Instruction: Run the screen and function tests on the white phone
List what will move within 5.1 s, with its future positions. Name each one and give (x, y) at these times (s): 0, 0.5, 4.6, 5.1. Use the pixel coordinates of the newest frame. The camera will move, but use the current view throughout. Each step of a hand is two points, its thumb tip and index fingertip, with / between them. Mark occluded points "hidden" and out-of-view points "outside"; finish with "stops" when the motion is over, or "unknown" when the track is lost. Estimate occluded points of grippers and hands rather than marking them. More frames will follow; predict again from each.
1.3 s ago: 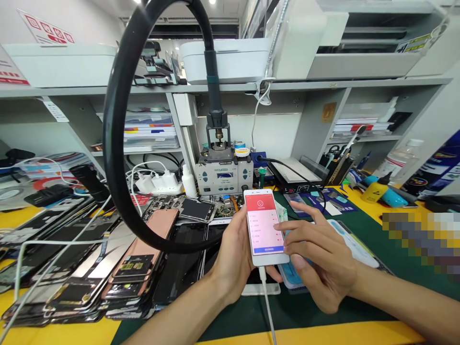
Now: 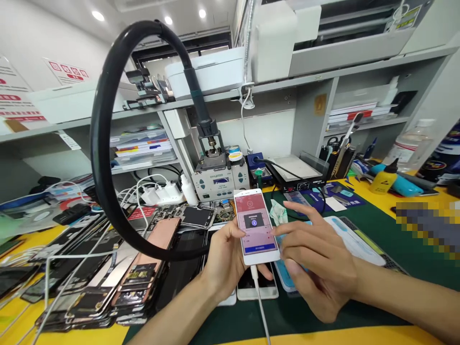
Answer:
white smartphone: (256, 226) (260, 229) (261, 240) (261, 244)
left hand: (246, 230)/(258, 209) (249, 236)/(268, 218) (257, 262)/(267, 225) (256, 261)/(263, 223)

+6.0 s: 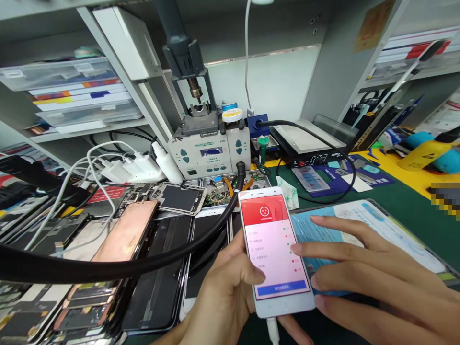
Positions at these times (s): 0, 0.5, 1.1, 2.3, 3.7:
left hand: (266, 270)/(290, 222) (266, 251)/(289, 223) (263, 276)/(278, 216) (263, 279)/(290, 226) (262, 280)/(281, 221)
right hand: outside/(322, 315) outside/(339, 320) (362, 332)/(332, 318) (354, 327)/(339, 323) (359, 314)/(336, 320)

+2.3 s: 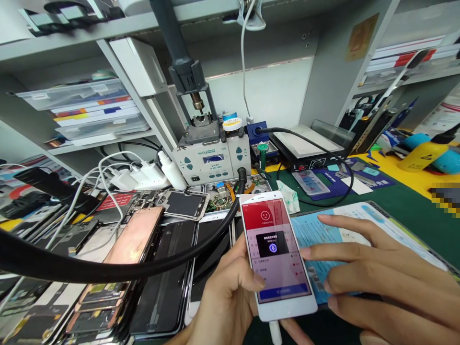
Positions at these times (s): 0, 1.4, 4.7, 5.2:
left hand: (263, 279)/(289, 228) (262, 280)/(280, 224) unknown
right hand: (350, 322)/(338, 322) (354, 309)/(335, 319) unknown

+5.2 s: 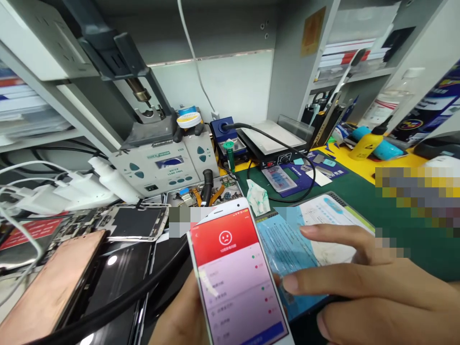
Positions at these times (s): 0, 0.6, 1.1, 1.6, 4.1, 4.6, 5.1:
right hand: (318, 328)/outside (299, 341)/outside outside outside unknown

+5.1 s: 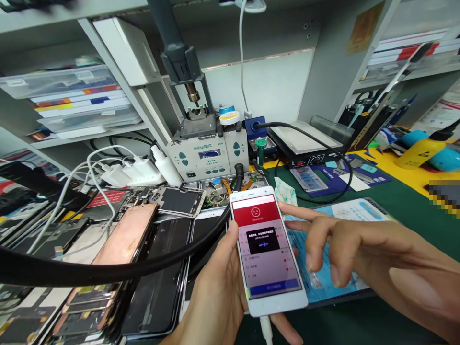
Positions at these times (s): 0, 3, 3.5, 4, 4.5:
left hand: (247, 220)/(282, 215) (243, 221)/(274, 214) (242, 222)/(283, 220) (243, 221)/(282, 218) (249, 231)/(283, 223)

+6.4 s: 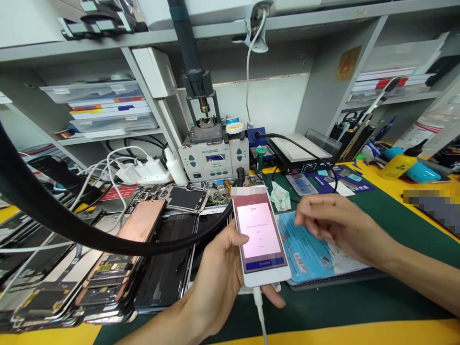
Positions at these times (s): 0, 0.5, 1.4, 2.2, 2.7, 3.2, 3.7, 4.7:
white smartphone: (259, 235) (262, 234) (264, 233) (265, 232) (265, 231) (264, 230) (265, 231) (269, 236)
left hand: (248, 231)/(270, 223) (260, 235)/(271, 213) (246, 213)/(275, 208) (246, 210)/(279, 208) (246, 210)/(272, 206) (246, 209)/(275, 206) (243, 209)/(272, 203) (248, 213)/(289, 216)
right hand: (300, 205)/(302, 226) (307, 230)/(278, 210) (304, 240)/(278, 192) (300, 244)/(276, 194) (301, 242)/(278, 193) (301, 240)/(278, 191) (305, 242)/(275, 194) (310, 255)/(264, 202)

